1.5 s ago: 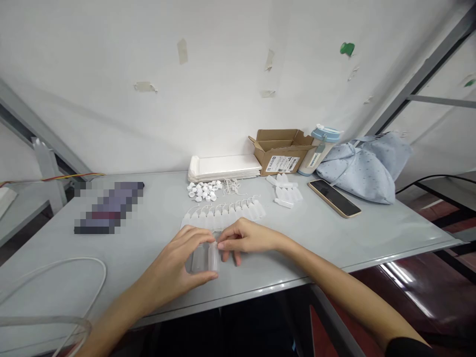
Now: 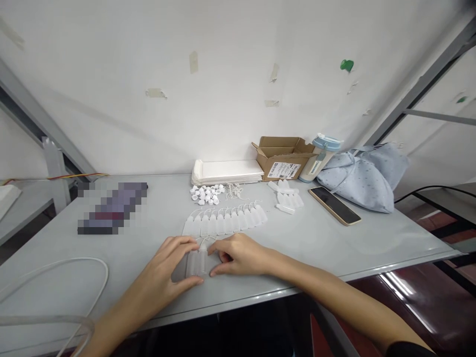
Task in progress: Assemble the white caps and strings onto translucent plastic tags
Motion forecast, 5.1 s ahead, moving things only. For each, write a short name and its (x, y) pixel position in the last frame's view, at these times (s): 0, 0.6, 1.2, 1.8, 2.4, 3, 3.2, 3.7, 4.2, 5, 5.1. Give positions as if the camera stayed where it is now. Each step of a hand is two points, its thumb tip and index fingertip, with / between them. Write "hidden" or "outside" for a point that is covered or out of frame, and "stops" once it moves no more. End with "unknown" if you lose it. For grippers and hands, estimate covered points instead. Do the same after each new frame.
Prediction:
translucent plastic tag: hidden hidden (274, 186) (274, 188) (279, 197) (268, 193) (267, 195) (267, 195) (263, 186) (240, 202) (233, 207)
left hand: (201, 274)/(200, 249) (230, 190)/(235, 193) (229, 195)/(240, 200) (227, 189)/(238, 190) (228, 195)/(238, 199) (227, 184)/(243, 182) (227, 183)/(244, 180) (227, 179)/(242, 171) (227, 174)/(240, 166) (224, 191)/(224, 191) (222, 196)/(223, 196)
right hand: (211, 278)/(207, 259) (253, 198)/(252, 201) (280, 192)/(276, 191) (282, 202)/(278, 198) (284, 209)/(277, 205) (265, 195)/(262, 190) (266, 196)/(262, 192) (273, 199)/(266, 193) (264, 192)/(261, 185) (240, 209)/(237, 202) (235, 215)/(232, 207)

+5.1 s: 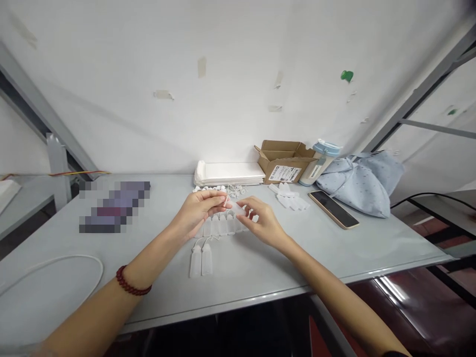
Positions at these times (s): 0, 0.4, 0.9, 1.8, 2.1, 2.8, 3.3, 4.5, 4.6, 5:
translucent plastic tag: (237, 208) (238, 209) (240, 210) (241, 212) (241, 212) (243, 215) (239, 213) (238, 223) (233, 236) (220, 266)
white cap with string: (225, 202) (226, 204) (226, 206) (227, 209) (228, 210) (232, 211) (236, 206) (236, 213) (233, 222) hidden
left hand: (227, 196)/(228, 196) (230, 202)/(230, 201) (233, 208)/(232, 205) (236, 213)/(233, 212) (236, 215)/(232, 214) (241, 216)/(233, 225) (239, 223)/(239, 204) (238, 232)/(243, 212) (234, 246)/(239, 223) (221, 279)/(226, 252)
right hand: (239, 215)/(236, 208) (240, 215)/(237, 207) (240, 215)/(239, 209) (244, 216)/(238, 209) (244, 215)/(238, 210) (240, 218)/(235, 210) (240, 213)/(236, 215) (238, 215)/(235, 221) (235, 226)/(235, 238) (227, 259)/(231, 269)

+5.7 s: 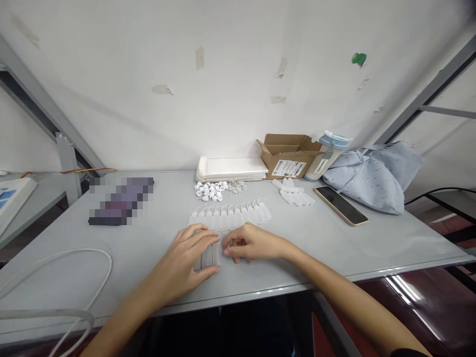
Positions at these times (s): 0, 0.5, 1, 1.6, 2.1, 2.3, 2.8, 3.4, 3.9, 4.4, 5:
translucent plastic tag: hidden hidden hidden (280, 186) (256, 197) (243, 206) stops
white cap with string: hidden hidden hidden (232, 186) (226, 190) (234, 195) (237, 200) (237, 199) (237, 201) (237, 199) (236, 197)
left hand: (216, 265)/(221, 241) (223, 256)/(227, 236) (232, 192)/(238, 197) (228, 189)/(238, 193) (230, 194)/(230, 192) (238, 199)/(236, 197) (240, 201)/(241, 201) (240, 200)/(239, 202) (240, 201)/(239, 205) (242, 200)/(241, 208) (233, 199)/(231, 180)
right hand: (226, 254)/(222, 255) (227, 250)/(223, 253) (277, 187)/(272, 186) (284, 196)/(284, 193) (254, 198)/(252, 197) (240, 211)/(239, 207) (242, 210)/(240, 207) (243, 210)/(238, 199) (242, 211)/(239, 201) (242, 210)/(239, 202) (240, 208)/(242, 205)

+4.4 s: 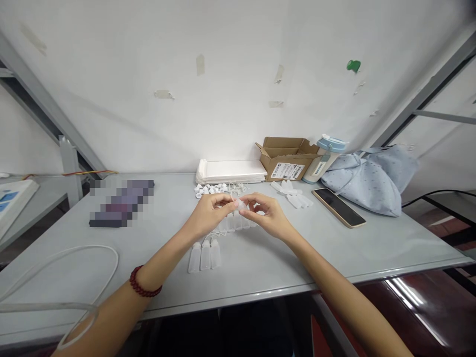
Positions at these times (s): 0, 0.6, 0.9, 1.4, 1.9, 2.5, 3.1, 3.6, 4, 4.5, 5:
translucent plastic tag: (242, 206) (239, 208) (240, 215) (241, 224) (228, 261) (225, 257) stops
white cap with string: (236, 201) (235, 199) hidden hidden hidden hidden hidden (223, 241) stops
left hand: (241, 202)/(240, 210) (232, 201)/(230, 183) (245, 222)/(251, 204) (246, 233)/(247, 215) (232, 275)/(234, 252) (227, 267)/(229, 247) (238, 245)/(238, 235) (220, 210)/(225, 218) (230, 193)/(231, 201) (227, 191)/(231, 190) (227, 189)/(229, 190)
right hand: (241, 212)/(238, 204) (239, 210)/(241, 207) (240, 209)/(244, 210) (239, 213)/(244, 216) (241, 251)/(234, 257) (237, 251)/(228, 252) (238, 236)/(232, 241) unknown

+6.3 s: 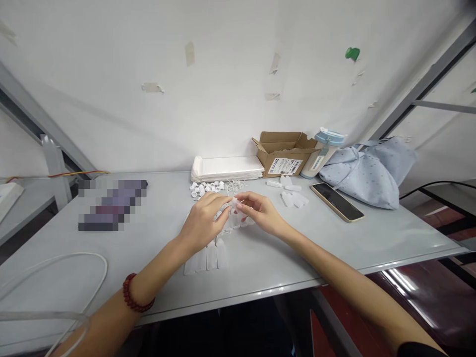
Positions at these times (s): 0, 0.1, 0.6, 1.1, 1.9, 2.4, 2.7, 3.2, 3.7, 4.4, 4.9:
translucent plastic tag: (238, 208) (238, 208) (239, 207) (238, 210) (242, 253) (231, 253) stops
left hand: (228, 207)/(235, 201) (229, 208)/(238, 201) (231, 207)/(237, 201) (238, 217)/(242, 201) (241, 262)/(247, 250) (229, 257)/(232, 250) (228, 257)/(232, 250) (230, 256)/(231, 246) (236, 262)/(232, 248) (233, 267)/(226, 252) (235, 253)/(224, 244)
right hand: (237, 205)/(233, 200) (238, 204)/(234, 200) (239, 201)/(235, 199) (238, 202)/(234, 201) (251, 246)/(247, 251) (249, 253)/(235, 252) (247, 254)/(232, 252) (248, 254)/(232, 252) (248, 255)/(233, 252) (251, 240)/(237, 239) (254, 227)/(246, 228)

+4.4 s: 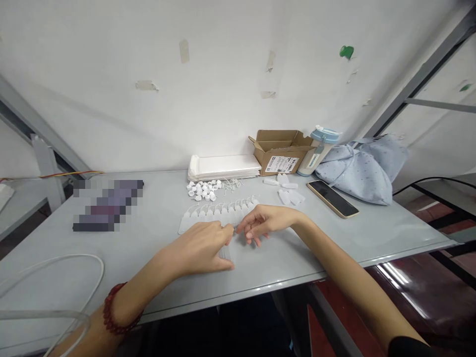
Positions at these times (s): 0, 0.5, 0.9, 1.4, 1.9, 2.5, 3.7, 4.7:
translucent plastic tag: hidden hidden hidden hidden (268, 176) (256, 185) (243, 199) (243, 200)
white cap with string: hidden hidden hidden hidden (222, 183) (224, 184) (236, 196) (238, 193)
left hand: (231, 264)/(224, 250) (233, 251)/(221, 242) (221, 192)/(223, 196) (227, 188)/(229, 196) (223, 183)/(227, 184) (218, 190)/(230, 184) (238, 197)/(240, 196) (241, 204)/(244, 192)
right hand: (248, 237)/(235, 237) (252, 224)/(243, 225) (279, 181)/(274, 179) (274, 186)/(266, 179) (267, 179)/(261, 168) (253, 187)/(249, 184) (239, 203)/(239, 195) (243, 192)/(237, 196)

